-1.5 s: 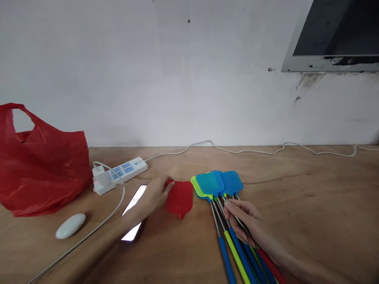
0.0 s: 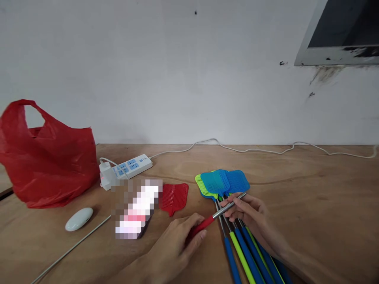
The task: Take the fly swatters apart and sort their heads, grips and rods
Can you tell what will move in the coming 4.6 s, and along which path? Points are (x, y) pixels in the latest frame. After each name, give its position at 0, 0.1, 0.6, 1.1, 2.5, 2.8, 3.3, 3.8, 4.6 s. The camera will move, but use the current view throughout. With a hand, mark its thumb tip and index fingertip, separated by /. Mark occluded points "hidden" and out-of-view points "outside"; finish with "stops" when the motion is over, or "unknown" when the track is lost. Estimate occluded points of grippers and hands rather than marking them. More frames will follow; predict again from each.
red swatter grip: (197, 230) (195, 228) (193, 226) hidden (155, 216) stops
telescopic metal rod: (228, 207) (226, 209) (219, 220) (219, 219) (260, 223) (237, 211) (224, 227) (221, 229) (236, 233)
left hand: (205, 232)/(206, 233) (202, 226)/(202, 232) (200, 225)/(199, 228) (199, 230)/(193, 245) (190, 215)/(191, 222) (188, 208)/(189, 208) (210, 232)/(210, 231) (196, 231)/(187, 244) (187, 230)/(180, 246)
right hand: (234, 198)/(228, 202) (229, 204)/(225, 206) (223, 222)/(217, 221) (231, 214)/(227, 216) (237, 194)/(233, 204) (229, 209)/(231, 210) (220, 231)/(213, 226) (233, 230)/(235, 232) (236, 231)/(233, 238)

